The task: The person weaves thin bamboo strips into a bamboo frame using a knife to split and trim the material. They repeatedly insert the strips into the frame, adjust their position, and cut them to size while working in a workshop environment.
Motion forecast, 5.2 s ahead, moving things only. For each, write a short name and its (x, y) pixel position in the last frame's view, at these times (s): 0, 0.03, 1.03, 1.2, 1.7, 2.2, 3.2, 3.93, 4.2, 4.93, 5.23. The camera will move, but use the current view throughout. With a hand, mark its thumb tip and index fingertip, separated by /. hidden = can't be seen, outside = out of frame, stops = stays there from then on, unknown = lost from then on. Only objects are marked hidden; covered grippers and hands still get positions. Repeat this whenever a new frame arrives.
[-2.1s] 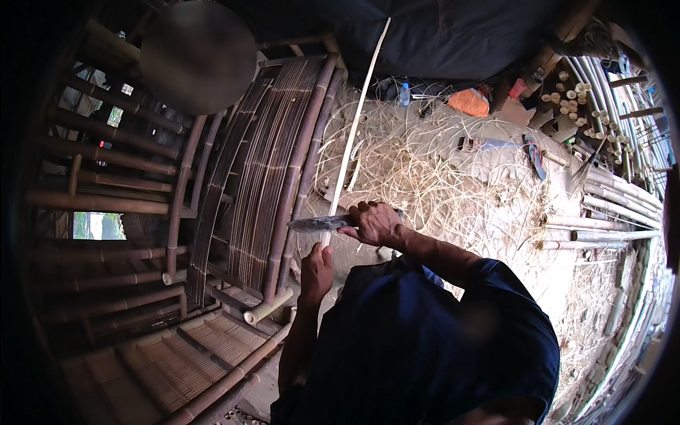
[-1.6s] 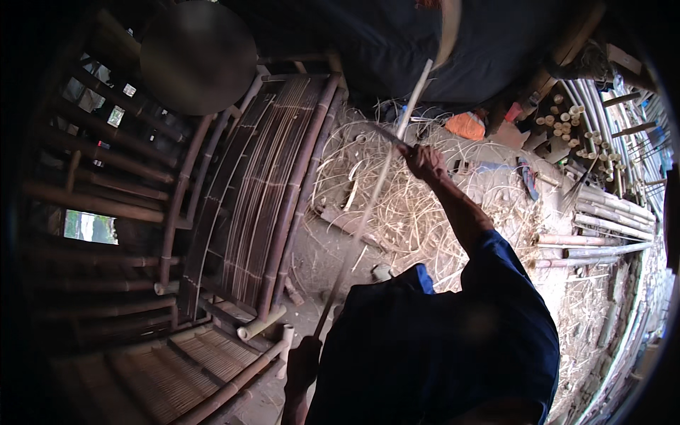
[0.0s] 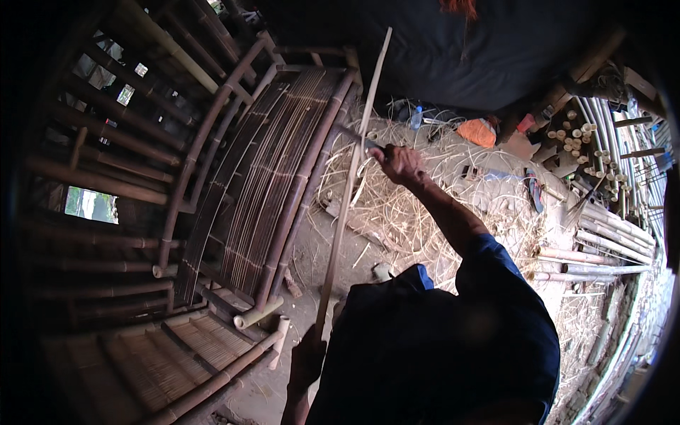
large knife: (369, 143) (363, 155) (383, 134) (386, 148) (325, 218) (396, 96) (312, 255) (406, 117) (303, 186) (258, 129) (267, 129)
thin bamboo strip: (347, 197) (343, 200) (350, 205) (359, 215) (319, 199) (355, 203) (308, 221) (273, 158) (120, 246) (236, 179) (251, 161)
left hand: (321, 336)/(321, 327) (320, 336)/(321, 327) (324, 347)/(319, 332) (320, 355)/(315, 342) (321, 231)/(328, 233) (316, 316)/(319, 306) (322, 249)/(320, 252) (249, 299)/(240, 286) (109, 245)/(117, 232) (223, 242)/(217, 240) (216, 269)/(221, 274)
right hand: (372, 158)/(390, 159) (368, 166)/(386, 161) (383, 130)/(376, 154) (372, 152)/(370, 162) (326, 227)/(338, 210) (395, 103)/(417, 115) (326, 255)/(341, 246) (401, 116)/(400, 106) (303, 204)/(308, 208) (251, 140)/(252, 145) (258, 135)/(259, 137)

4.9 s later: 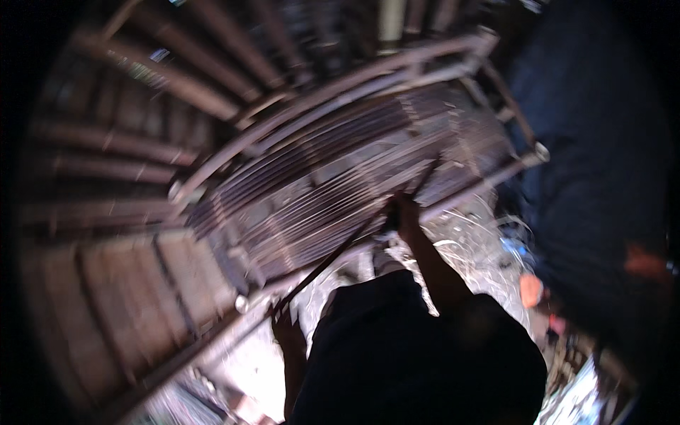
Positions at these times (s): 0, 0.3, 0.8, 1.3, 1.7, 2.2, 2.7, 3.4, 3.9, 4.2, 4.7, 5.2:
large knife: (414, 189) (414, 169) (425, 156) (366, 190) (326, 214) (314, 196) (324, 191) (364, 216) (412, 291) (402, 293) (407, 300) (382, 300)
thin bamboo strip: (351, 240) (373, 202) (368, 190) (346, 215) (326, 224) hidden hidden hidden hidden hidden hidden hidden
wide bamboo strip: hidden hidden hidden hidden hidden (300, 209) (303, 211) (308, 202) (316, 192) (316, 192) (316, 192) (333, 172)
left hand: (296, 310)/(289, 298) (267, 311)/(266, 303) (272, 281)/(265, 267) (274, 225)/(276, 225) (285, 248)/(283, 250) (266, 222)/(254, 222) (271, 232)/(255, 224) (270, 220)/(261, 216) (282, 233)/(268, 221) (299, 212)/(293, 201) (293, 205)/(290, 200) (278, 215)/(273, 208)
right hand: (396, 193)/(392, 197) (400, 165)/(398, 168) (412, 151)/(408, 155) (367, 197)/(376, 194) (337, 212)/(331, 201) (325, 195)/(312, 182) (332, 189)/(325, 183) (370, 226)/(367, 215) (411, 306)/(420, 304) (401, 307)/(408, 303) (404, 319)/(409, 316) (379, 318)/(389, 315)

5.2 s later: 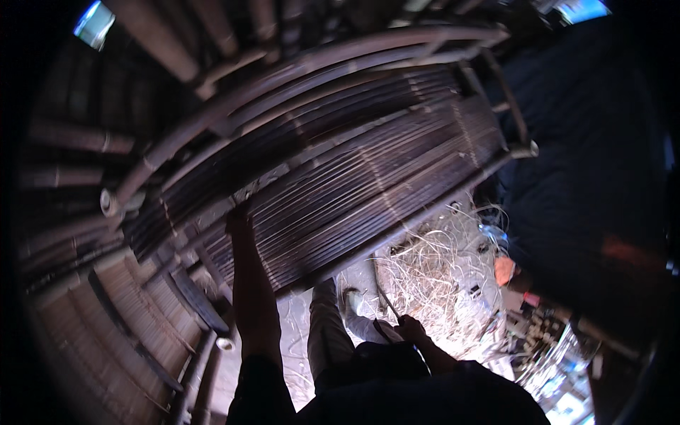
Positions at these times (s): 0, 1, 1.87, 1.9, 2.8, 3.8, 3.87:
large knife: (391, 307) (417, 373) (457, 397) (457, 395) (469, 385) (454, 385) (453, 367)
wide bamboo strip: (324, 157) outside outside outside outside outside outside
right hand: (393, 328)/(400, 321) (402, 380)/(405, 381) (438, 410)/(452, 403) (438, 408)/(452, 401) (450, 402)/(461, 394) (443, 396)/(458, 385) (441, 382)/(451, 373)

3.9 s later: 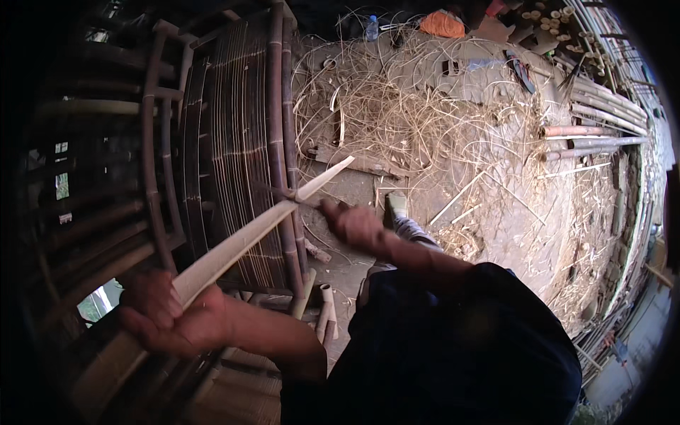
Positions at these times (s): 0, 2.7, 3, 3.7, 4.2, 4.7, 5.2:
large knife: (303, 202) (338, 185) (436, 165) (455, 184) (469, 200) (464, 218) (462, 196)
wide bamboo strip: (225, 253) (295, 230) (344, 258) (161, 290) (201, 420) (127, 379) outside
left hand: (122, 319)/(158, 318) (102, 398)/(112, 389) (110, 419)/(121, 412) (210, 282)/(218, 287) unknown
right hand: (327, 220)/(322, 204) (363, 191)/(361, 183) (446, 181)/(447, 177) (468, 229)/(472, 234) (465, 213)/(468, 217) (461, 233)/(464, 232) (456, 214)/(461, 213)

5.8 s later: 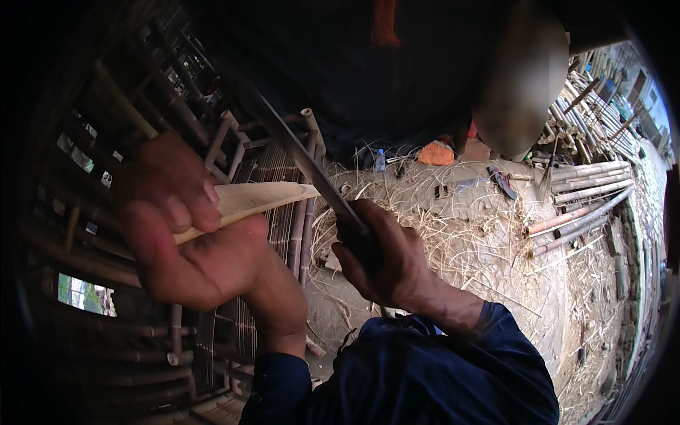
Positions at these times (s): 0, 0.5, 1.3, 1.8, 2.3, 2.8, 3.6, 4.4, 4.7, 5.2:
large knife: (313, 175) (327, 195) (359, 252) (445, 246) (495, 233) (513, 225) (513, 193) (396, 213) (349, 220) (318, 231)
wide bamboo strip: (266, 195) (249, 226) (225, 293) (399, 277) (477, 253) (495, 244) (526, 220) (437, 200) (369, 200) (253, 205)
left hand: (121, 225)/(174, 218) (170, 196)/(200, 162) (116, 228)/(184, 207) (369, 240)/(393, 184) (491, 208)/(473, 183) (504, 202)/(493, 176) (545, 140)/(541, 108) (432, 152)/(412, 149) (336, 162)/(304, 172) (166, 207)/(163, 229)
right hand: (340, 244)/(345, 202) (345, 222)/(352, 202) (369, 298)/(370, 270) (438, 310)/(468, 258) (490, 295)/(520, 243) (510, 286)/(534, 239) (517, 244)/(523, 226) (414, 254)/(415, 234) (369, 248)/(369, 231) (337, 248)/(338, 239)

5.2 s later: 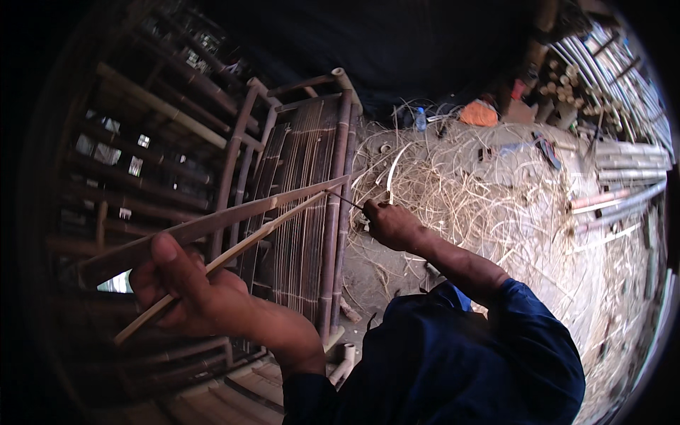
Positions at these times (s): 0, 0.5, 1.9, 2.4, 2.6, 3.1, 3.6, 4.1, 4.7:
large knife: (353, 204) (367, 191) (376, 268) (380, 266) (387, 262) (390, 269) (404, 235) (415, 234) hidden
wide bamboo strip: (260, 207) (290, 194) (271, 298) (277, 290) (279, 296) (268, 297) (301, 300) (272, 311) (255, 249)
left hand: (158, 233)/(165, 246) (158, 287)/(155, 278) (314, 270)/(317, 282) (301, 266)/(304, 281) (290, 273)/(290, 290) (239, 289)/(242, 302) (188, 350)/(195, 356) (203, 329)/(205, 326) (208, 287)/(210, 288)
right hand: (373, 223)/(374, 212) (388, 203)/(384, 196) (397, 275)/(396, 268) (397, 277)/(397, 275) (397, 268)/(397, 268) (404, 276)/(403, 275) (420, 251)/(421, 248) (432, 246)/(433, 243) (490, 265)/(494, 270)

